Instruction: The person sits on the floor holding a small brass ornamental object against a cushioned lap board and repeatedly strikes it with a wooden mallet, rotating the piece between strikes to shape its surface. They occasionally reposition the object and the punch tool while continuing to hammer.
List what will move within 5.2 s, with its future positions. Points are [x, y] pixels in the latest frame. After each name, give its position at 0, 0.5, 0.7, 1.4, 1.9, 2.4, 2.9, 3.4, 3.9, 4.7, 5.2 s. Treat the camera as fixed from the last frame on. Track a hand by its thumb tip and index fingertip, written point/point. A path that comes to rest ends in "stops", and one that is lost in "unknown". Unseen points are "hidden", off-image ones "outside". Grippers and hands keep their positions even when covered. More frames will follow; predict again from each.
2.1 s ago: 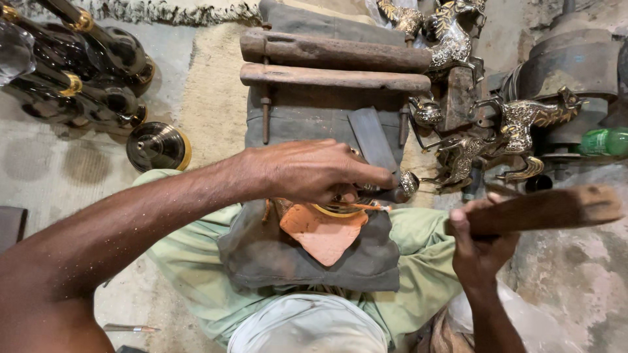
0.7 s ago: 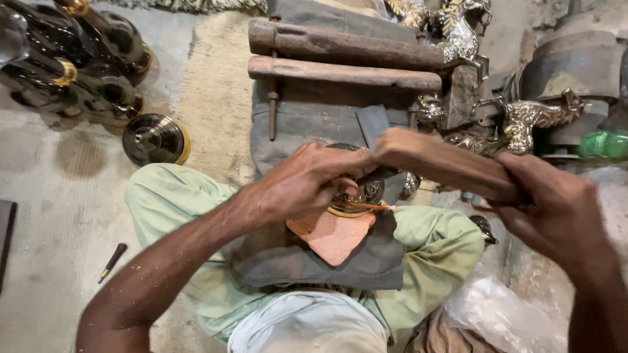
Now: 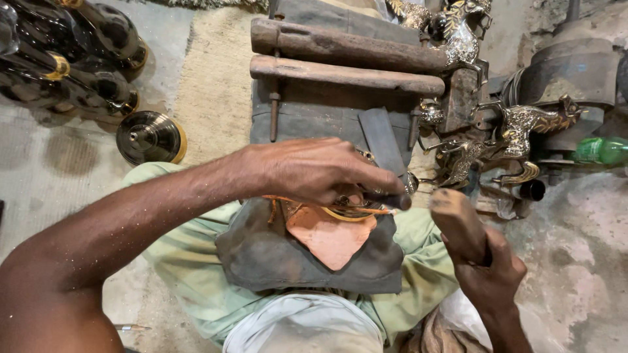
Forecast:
wooden mallet stick: [461, 227] [552, 227] [518, 174] [450, 130] [462, 175] [478, 190] [526, 118] [449, 90] [443, 99] [439, 119] [466, 108]
dark metal engraving punch: [385, 201] [380, 203] [374, 184] [342, 161] [367, 174] [366, 172] [361, 160] [337, 146] [342, 146] stops
engraved conical brass ornament: [355, 194] [353, 194] [355, 194] [354, 185] [355, 190] [353, 189] [352, 186] stops
left hand: [359, 210]/[407, 201] [352, 206]/[394, 200] [350, 193]/[384, 176] [339, 181]/[347, 138] [347, 183]/[382, 156] [347, 190]/[387, 166] [343, 178]/[372, 144] [336, 172]/[344, 128] [335, 172]/[347, 128] [337, 171]/[349, 127] [334, 171]/[352, 134]
right hand: [451, 240]/[483, 229] [469, 219]/[496, 201] [474, 213]/[506, 183] [473, 172]/[480, 123] [481, 208]/[506, 176] [479, 211]/[503, 188] [487, 171]/[501, 146] [478, 133]/[484, 92] [492, 134]/[484, 110] [485, 140]/[485, 114] [497, 161]/[498, 135]

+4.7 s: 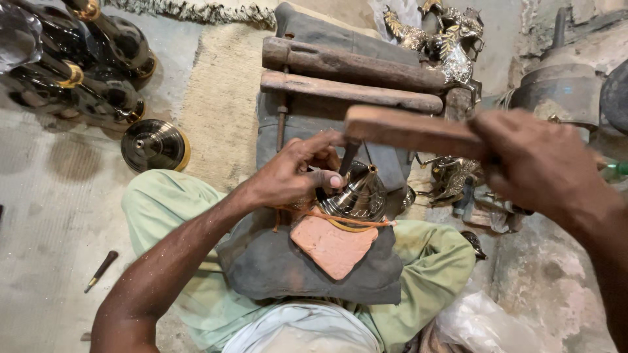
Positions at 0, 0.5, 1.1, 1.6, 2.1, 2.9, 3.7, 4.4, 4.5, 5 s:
wooden mallet stick: [437, 135] [462, 126] [477, 213] [477, 167] [441, 169] [442, 148] [431, 168] [452, 166] [442, 160] [470, 173]
dark metal engraving punch: [347, 161] [347, 163] [310, 140] [359, 199] [373, 195] [395, 188] [375, 185] [357, 182] [368, 178] [406, 201]
engraved conical brass ornament: [354, 194] [355, 194] [357, 196] [376, 201] [375, 206] [384, 210] [374, 206] [372, 202] [375, 203] [383, 215]
left hand: [340, 182]/[352, 140] [338, 183]/[355, 147] [330, 178]/[328, 146] [368, 203]/[366, 181] [355, 200]/[362, 174] [370, 202]/[413, 175] [359, 200]/[349, 179] [353, 195]/[362, 167] [354, 194]/[380, 164] [377, 204]/[423, 186]
right hand: [480, 156]/[479, 131] [491, 176]/[492, 151] [491, 218]/[514, 194] [504, 180]/[511, 147] [480, 181]/[480, 154] [444, 190]/[455, 167] [467, 176]/[453, 149] [480, 184]/[472, 148] [470, 189]/[474, 151] [432, 203]/[453, 192]

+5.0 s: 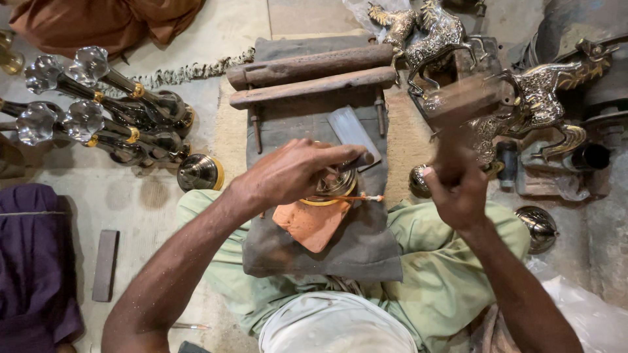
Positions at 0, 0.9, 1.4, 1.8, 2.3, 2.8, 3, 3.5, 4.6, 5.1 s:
wooden mallet stick: [459, 127] [377, 99] [349, 76] [377, 91] [419, 138] [423, 141] [416, 114] [380, 80] [388, 79] [469, 73]
dark metal engraving punch: [353, 164] [297, 166] [292, 160] [299, 158] [339, 164] [321, 159] [314, 157] [288, 161] [295, 151] [320, 156]
engraved conical brass ornament: [333, 180] [326, 172] [323, 171] [323, 171] [326, 176] [324, 179] [324, 172] stops
left hand: [327, 172]/[364, 146] [311, 175]/[290, 152] [308, 169]/[283, 143] [306, 171]/[291, 141] [315, 177]/[344, 149] [308, 176]/[327, 154] [304, 169]/[312, 135] [303, 172]/[282, 145] [305, 168]/[292, 135] [304, 171]/[322, 142]
right hand: [428, 168]/[446, 152] [405, 99]/[380, 72] [397, 95]/[379, 57] [426, 101]/[413, 71] [448, 161]/[458, 133] [443, 137]/[454, 109] [448, 119]/[442, 88] [410, 90]/[378, 49] [433, 88]/[421, 53] [447, 121]/[462, 93]

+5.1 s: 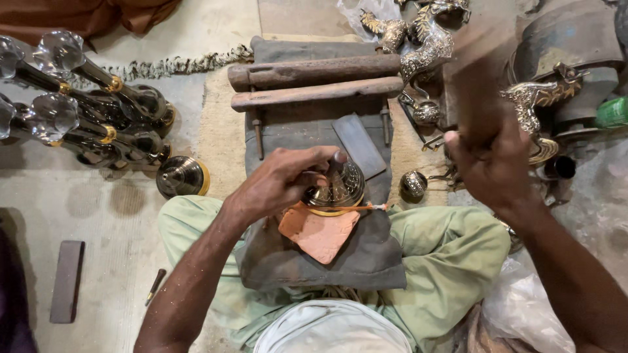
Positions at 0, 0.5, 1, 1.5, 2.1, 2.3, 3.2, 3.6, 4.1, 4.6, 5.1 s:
wooden mallet stick: [481, 93] [424, 86] [407, 92] [375, 61] [429, 118] [425, 127] [397, 67] [401, 87] [408, 251] [413, 254] [413, 254]
dark metal engraving punch: [335, 167] [329, 162] [298, 161] [301, 154] [315, 156] [326, 161] [306, 146] [285, 154] [273, 171] [265, 185] [252, 197]
left hand: [317, 181]/[338, 153] [310, 179]/[327, 149] [314, 178]/[297, 146] [313, 173]/[299, 136] [314, 175]/[317, 139] [314, 177]/[331, 147] [311, 170]/[305, 133] [296, 167]/[277, 138] [293, 191]/[241, 142] [286, 202]/[224, 151] [275, 211]/[201, 166]
right hand: [457, 136]/[474, 111] [458, 123]/[453, 93] [436, 98]/[409, 64] [424, 91]/[413, 58] [449, 133]/[442, 93] [463, 145]/[452, 106] [438, 101]/[426, 69] [435, 107]/[406, 78] [429, 310]/[433, 277] outside [488, 350]/outside

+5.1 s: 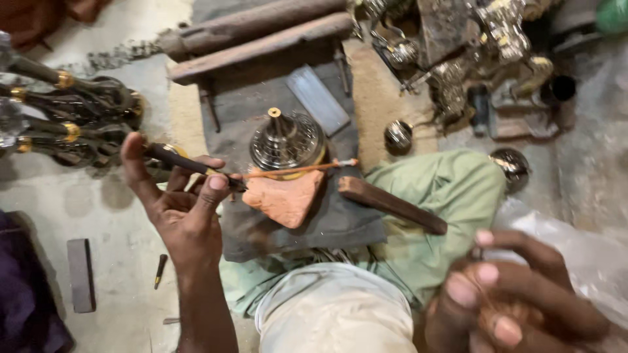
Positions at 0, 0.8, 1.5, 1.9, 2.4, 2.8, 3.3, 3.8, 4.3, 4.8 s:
wooden mallet stick: [392, 205] [392, 205] [392, 205] [392, 205] [388, 192] [402, 125] [413, 86] [401, 119] [422, 101] [409, 120]
dark metal engraving punch: [194, 167] [203, 160] [224, 135] [253, 128] [311, 129] [316, 132] [313, 129] [307, 132] stops
left hand: [220, 177]/[132, 141] [233, 172]/[152, 132] [249, 150]/[183, 101] [272, 146]/[257, 112] [305, 154]/[314, 108] [303, 164]/[315, 115] [295, 160]/[310, 113] [290, 157]/[310, 114] [295, 160]/[310, 115] [295, 162]/[307, 120]
right hand: [440, 286]/[465, 303] [399, 338]/[398, 326] [366, 240]/[368, 227] [373, 242]/[376, 241] [393, 215]/[401, 193] [432, 155]/[428, 111] [431, 141]/[425, 90] [432, 149]/[428, 99] [438, 155]/[431, 105] [433, 155]/[438, 105]

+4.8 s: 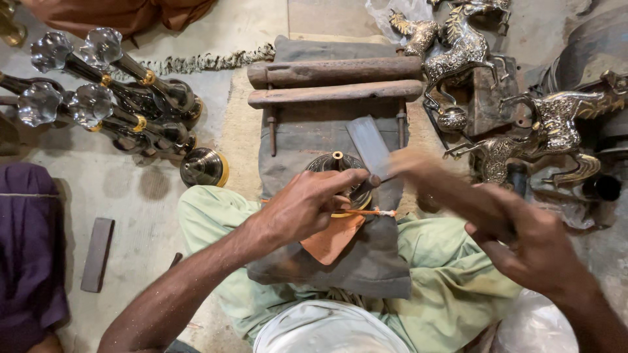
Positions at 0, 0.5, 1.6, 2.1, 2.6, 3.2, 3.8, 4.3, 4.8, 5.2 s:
wooden mallet stick: [456, 194] [459, 193] [552, 182] [529, 179] [470, 193] [485, 210] [529, 238] [528, 230] [587, 224] [468, 196]
dark metal engraving punch: [362, 189] [362, 192] [352, 194] [351, 195] [345, 192] [337, 189] [332, 190] [328, 187] [326, 185] [324, 183]
left hand: [344, 211]/[367, 178] [337, 206]/[365, 178] [331, 206]/[359, 180] [326, 206]/[357, 180] [324, 210]/[351, 179] [317, 208]/[343, 182] [313, 199]/[339, 180] [310, 196]/[336, 175] [306, 193]/[332, 174] [305, 195]/[330, 173]
right hand: [473, 231]/[486, 186] [472, 235]/[483, 197] [476, 235]/[500, 211] [483, 244]/[496, 212] [478, 241]/[494, 216] [481, 239]/[501, 219] [477, 248]/[496, 224] [484, 243]/[501, 210] [487, 244]/[489, 225] [484, 235]/[510, 204]

